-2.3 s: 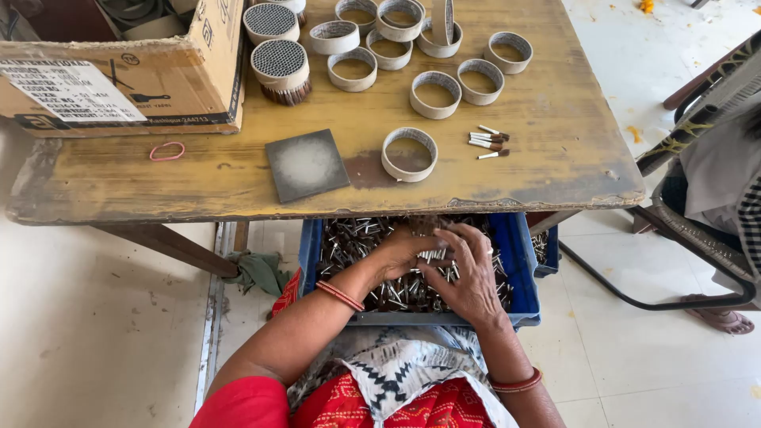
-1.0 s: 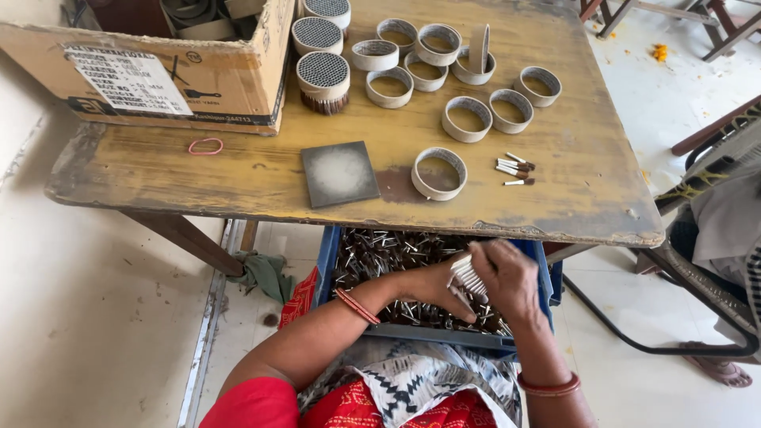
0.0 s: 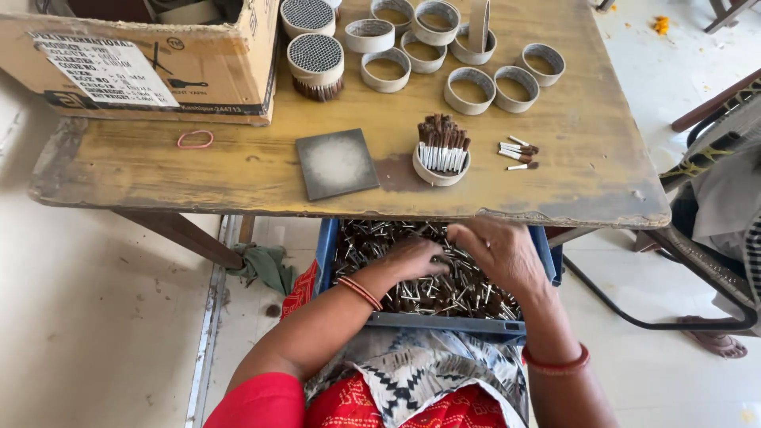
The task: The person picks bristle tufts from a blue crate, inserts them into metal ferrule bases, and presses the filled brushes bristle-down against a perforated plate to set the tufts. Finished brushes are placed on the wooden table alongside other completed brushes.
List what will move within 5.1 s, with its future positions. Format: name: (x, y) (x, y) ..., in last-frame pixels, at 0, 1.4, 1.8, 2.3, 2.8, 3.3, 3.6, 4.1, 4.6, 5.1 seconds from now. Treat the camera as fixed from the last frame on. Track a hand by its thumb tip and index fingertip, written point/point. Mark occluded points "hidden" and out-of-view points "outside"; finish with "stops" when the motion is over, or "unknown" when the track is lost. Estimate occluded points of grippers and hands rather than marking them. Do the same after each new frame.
bunch of brown bristle tufts with metal ferrules: hidden (469, 266) (459, 263) (464, 259) (462, 245) (457, 259) (473, 258) (459, 241) (457, 242) (470, 243)
left hand: (447, 274)/(439, 257) (456, 287)/(459, 265) (467, 239)/(473, 248) (471, 282)/(470, 277) (470, 261)/(468, 254) (469, 234)/(474, 242) (473, 278)/(473, 255) (469, 239)/(476, 242) (466, 260)/(465, 251) (464, 265)/(463, 244)
right hand: (453, 230)/(458, 228) (469, 282)/(474, 246) (457, 275)/(463, 255) (476, 258)/(479, 247) (480, 253)/(491, 237) (469, 266)/(471, 247) (473, 264)/(486, 233) (473, 261)/(476, 256) (485, 258)/(483, 244) (466, 262)/(469, 251)

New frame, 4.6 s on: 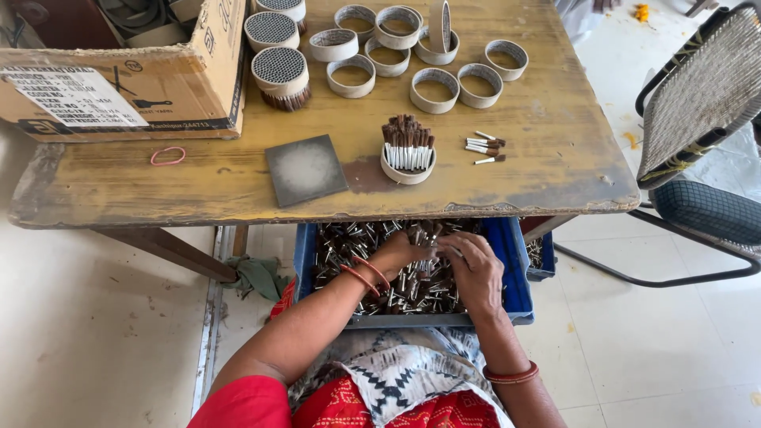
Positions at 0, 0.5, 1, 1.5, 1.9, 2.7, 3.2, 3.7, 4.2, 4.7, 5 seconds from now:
bunch of brown bristle tufts with metal ferrules: (423, 238) (437, 237) (425, 265) (417, 250) (427, 253) (427, 236) (427, 257) (423, 246) (431, 241) (420, 248) (427, 252)
left hand: (437, 254)/(436, 247) (437, 260)/(434, 239) (441, 262)/(450, 250) (424, 231)/(431, 230) (435, 228)/(446, 235) (440, 250)/(441, 241) (443, 268)/(452, 251) (431, 235)/(436, 236) (446, 258)/(452, 249) (431, 234)/(437, 233) (437, 243)/(443, 236)
right hand: (448, 250)/(444, 237) (429, 256)/(432, 244) (410, 278)/(424, 225) (415, 284)/(408, 260) (427, 262)/(431, 249) (448, 248)/(446, 238) (420, 276)/(426, 227) (431, 270)/(418, 261) (452, 248)/(456, 238) (440, 256)/(432, 244) (444, 253)/(441, 245)

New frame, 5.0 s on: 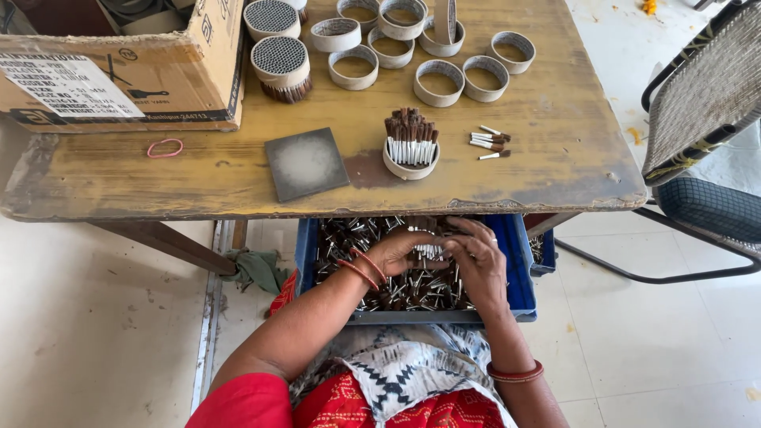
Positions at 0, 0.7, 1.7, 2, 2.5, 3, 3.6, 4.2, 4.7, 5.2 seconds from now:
bunch of brown bristle tufts with metal ferrules: (428, 246) (429, 257) (449, 257) (451, 258) (452, 256) (428, 246) (439, 246) (432, 233) (432, 236) (426, 238)
left hand: (438, 237)/(445, 230) (443, 263)/(454, 248) (452, 279)/(459, 215) (449, 281)/(461, 215) (457, 279)/(468, 218) (439, 236)/(445, 230) (447, 261)/(447, 232) (442, 248)/(445, 236) (447, 245)/(454, 231) (438, 230)/(442, 222)
right hand: (445, 247)/(443, 239) (416, 280)/(426, 222) (452, 242)/(452, 237) (452, 240)/(453, 237) (465, 237)/(462, 231) (419, 269)/(434, 227) (449, 240)/(449, 230) (446, 251)/(444, 241) (455, 235)/(460, 220) (447, 246)/(449, 230)

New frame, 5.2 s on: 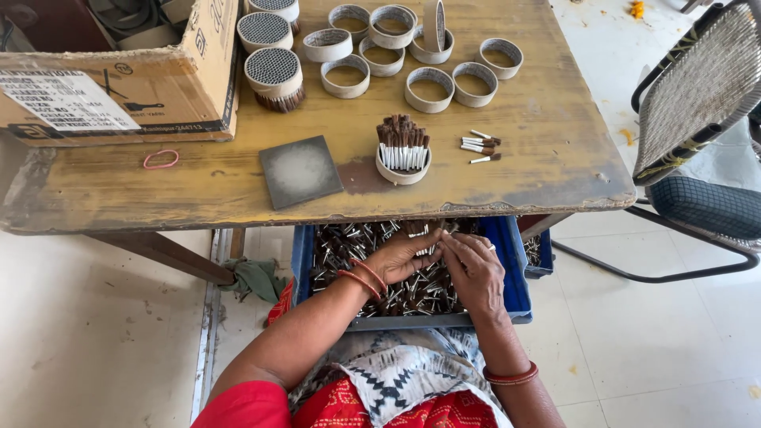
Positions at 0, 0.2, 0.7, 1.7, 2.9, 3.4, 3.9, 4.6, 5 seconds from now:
left hand: (435, 234)/(440, 226) (438, 235)/(443, 225) (441, 270)/(451, 249) (440, 244)/(443, 233) (440, 236)/(445, 227) (433, 230)/(443, 227) (443, 249)/(451, 234) (431, 229)/(440, 228) (446, 253)/(452, 238)
right hand: (444, 249)/(446, 233) (444, 250)/(448, 235) (412, 279)/(425, 222) (448, 242)/(448, 230) (453, 242)/(455, 235) (427, 263)/(418, 256) (420, 270)/(443, 221) (421, 267)/(415, 259) (446, 246)/(449, 222)

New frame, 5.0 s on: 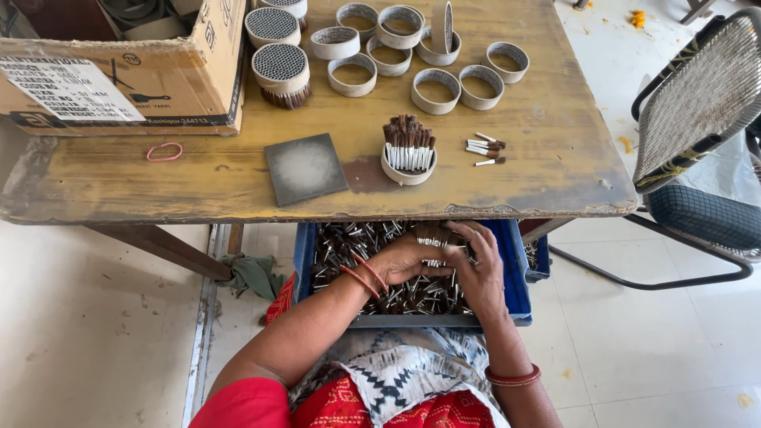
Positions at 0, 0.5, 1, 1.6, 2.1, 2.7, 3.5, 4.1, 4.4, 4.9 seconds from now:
bunch of brown bristle tufts with metal ferrules: (433, 244) (433, 252) (456, 249) (400, 136) (394, 146) (418, 164) stops
bunch of brown bristle tufts with metal ferrules: hidden hidden hidden hidden hidden hidden (436, 254) (420, 236) (432, 252) (424, 240)
left hand: (448, 255)/(455, 240) (449, 269)/(458, 249) (458, 274)/(458, 217) (413, 168)/(367, 77) (410, 180)/(366, 90) (407, 282)/(453, 278) (428, 280)/(433, 246) (433, 236)/(440, 239) (434, 278)/(433, 241) (436, 247)/(439, 241)
right hand: (449, 248)/(454, 223) (421, 275)/(429, 226) (431, 266)/(451, 226) (388, 121)/(395, 118) (375, 151)/(376, 91) (515, 231)/(506, 221) (431, 256)/(441, 224) (428, 243)/(434, 240) (424, 259)/(425, 236) (441, 247)/(443, 238)

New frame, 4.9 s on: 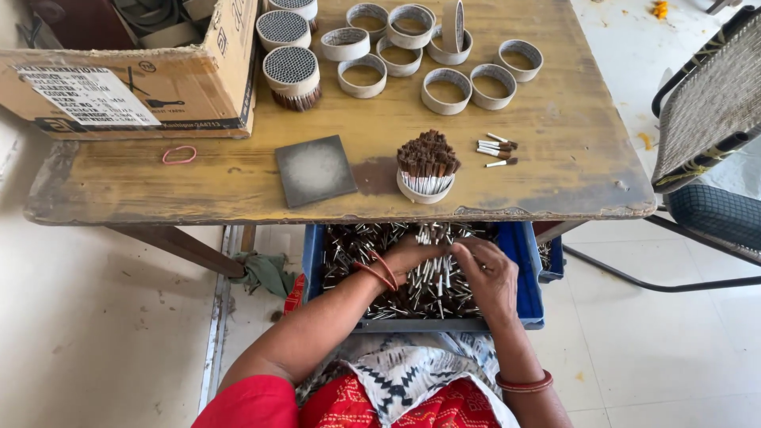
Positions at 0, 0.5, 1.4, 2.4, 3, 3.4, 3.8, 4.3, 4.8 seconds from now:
bunch of brown bristle tufts with metal ferrules: (434, 243) (442, 245) (436, 253) (430, 240) (430, 252) (431, 259) (423, 260) (435, 254) (445, 244)
left hand: (447, 250)/(450, 243) (456, 259)/(452, 244) (448, 244)/(454, 243) (446, 239)/(452, 233) (448, 243)/(454, 239) (452, 274)/(464, 257) (436, 234)/(441, 235) (439, 236)/(447, 241) (458, 263)/(459, 247)
right hand: (451, 251)/(454, 241) (473, 244)/(469, 233) (465, 251)/(460, 238) (446, 257)/(445, 249) (456, 251)/(455, 241) (422, 277)/(429, 230) (421, 283)/(423, 243) (441, 282)/(434, 272) (457, 258)/(459, 241)

